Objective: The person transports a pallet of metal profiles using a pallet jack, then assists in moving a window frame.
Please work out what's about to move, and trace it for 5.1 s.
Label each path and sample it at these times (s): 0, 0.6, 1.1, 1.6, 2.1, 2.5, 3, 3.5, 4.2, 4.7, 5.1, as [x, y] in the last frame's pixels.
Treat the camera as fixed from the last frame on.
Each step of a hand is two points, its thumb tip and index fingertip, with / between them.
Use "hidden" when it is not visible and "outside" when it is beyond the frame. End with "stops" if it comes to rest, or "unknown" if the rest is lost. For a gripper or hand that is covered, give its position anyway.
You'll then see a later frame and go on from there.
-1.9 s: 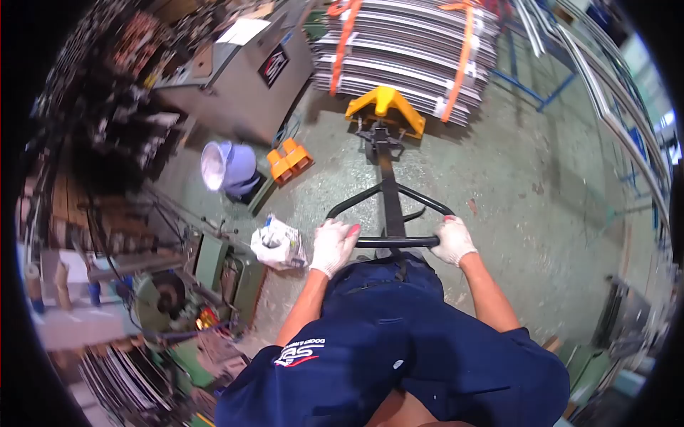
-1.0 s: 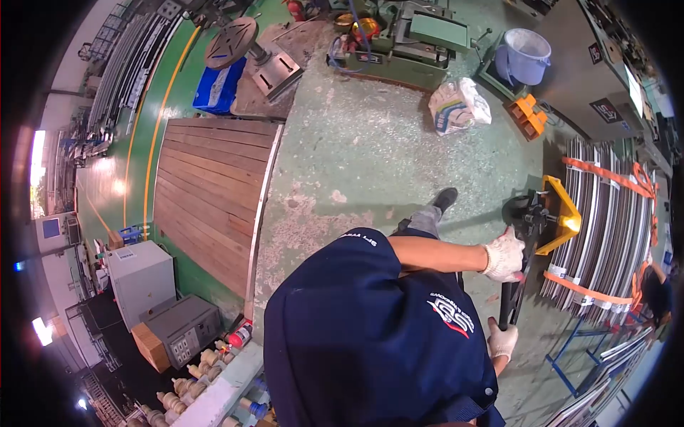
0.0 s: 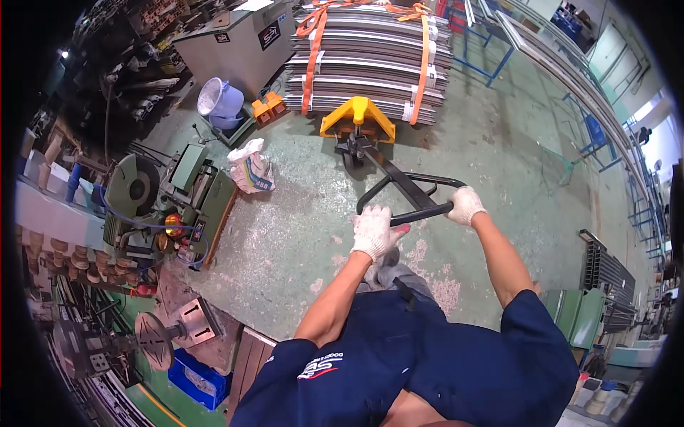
yellow pallet jack with black handle: [358, 124] [350, 107] [355, 86] [345, 82] [357, 76] [355, 64] [344, 80] [348, 77] [352, 87] [353, 91] [341, 105]
stack of metal profiles with orange straps: [369, 60] [353, 40] [349, 25] [338, 39] [356, 37] [351, 20] [336, 42] [332, 49] [330, 60] [332, 71] [323, 85]
left hand: [407, 228]/[386, 219] [412, 228]/[399, 216] [414, 209]/[401, 194] [425, 190]/[414, 177] [435, 184]/[419, 174] [453, 181]/[434, 171] [463, 183]/[444, 174] [411, 188]/[395, 177] [304, 176]/[298, 167] [287, 147]/[281, 141] [284, 146]/[279, 141]
right hand: [448, 212]/[453, 208] [470, 202]/[476, 199] [483, 187]/[486, 183] [492, 164]/[494, 161] [498, 151]/[498, 149] [509, 137]/[509, 136] [509, 142]/[512, 138] [489, 158]/[491, 152] [391, 164]/[398, 157] [346, 146]/[354, 141] [325, 150]/[332, 147]

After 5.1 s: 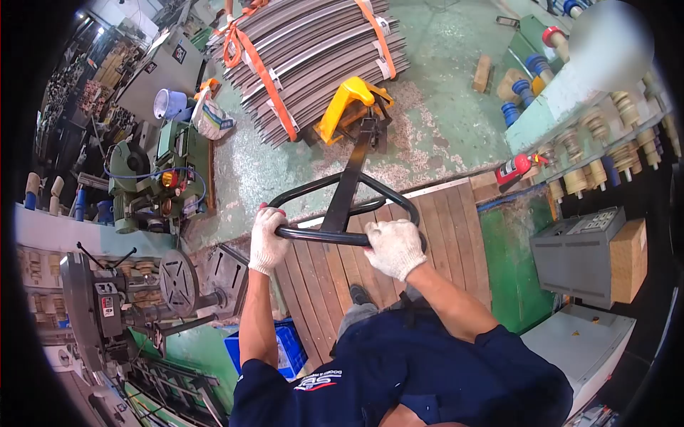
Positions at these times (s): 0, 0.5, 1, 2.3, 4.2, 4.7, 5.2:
yellow pallet jack with black handle: [360, 107] [345, 103] [348, 105] [367, 120] hidden [442, 229] [448, 244]
stack of metal profiles with orange straps: [312, 62] [296, 65] [296, 62] [331, 80] hidden [422, 205] [429, 220]
left hand: [294, 227]/[284, 225] [314, 186]/[303, 185] [309, 219]/[302, 216] [306, 27]/[299, 28] unknown
right hand: [366, 248]/[374, 234] [388, 192]/[395, 186] [385, 227]/[390, 222] [449, 23]/[446, 34] unknown

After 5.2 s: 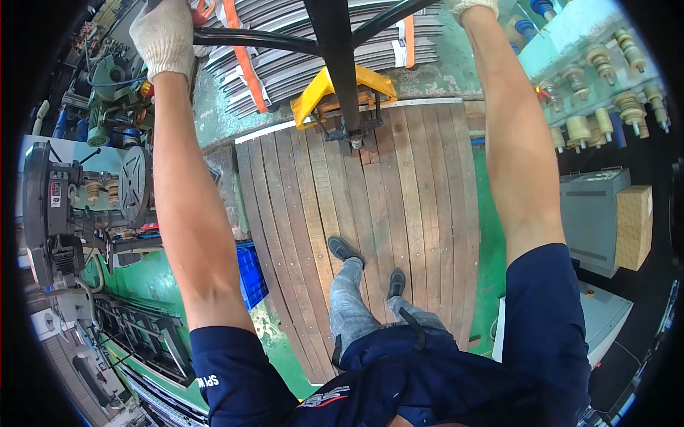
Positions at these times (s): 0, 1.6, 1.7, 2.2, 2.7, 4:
yellow pallet jack with black handle: [344, 96] [386, 206] [391, 244] [405, 343] [390, 350] [422, 406]
stack of metal profiles with orange straps: [303, 49] [349, 158] [354, 199] [397, 334] [375, 354] outside
left hand: outside [155, 100]/[163, 99] [165, 184]/[172, 173] [345, 391]/[332, 399] [360, 391]/[354, 394] [328, 411]/[326, 414]
right hand: outside [519, 41]/[500, 46] [542, 106]/[523, 95] [474, 353]/[482, 353] [459, 363]/[457, 359] [437, 406]/[445, 404]

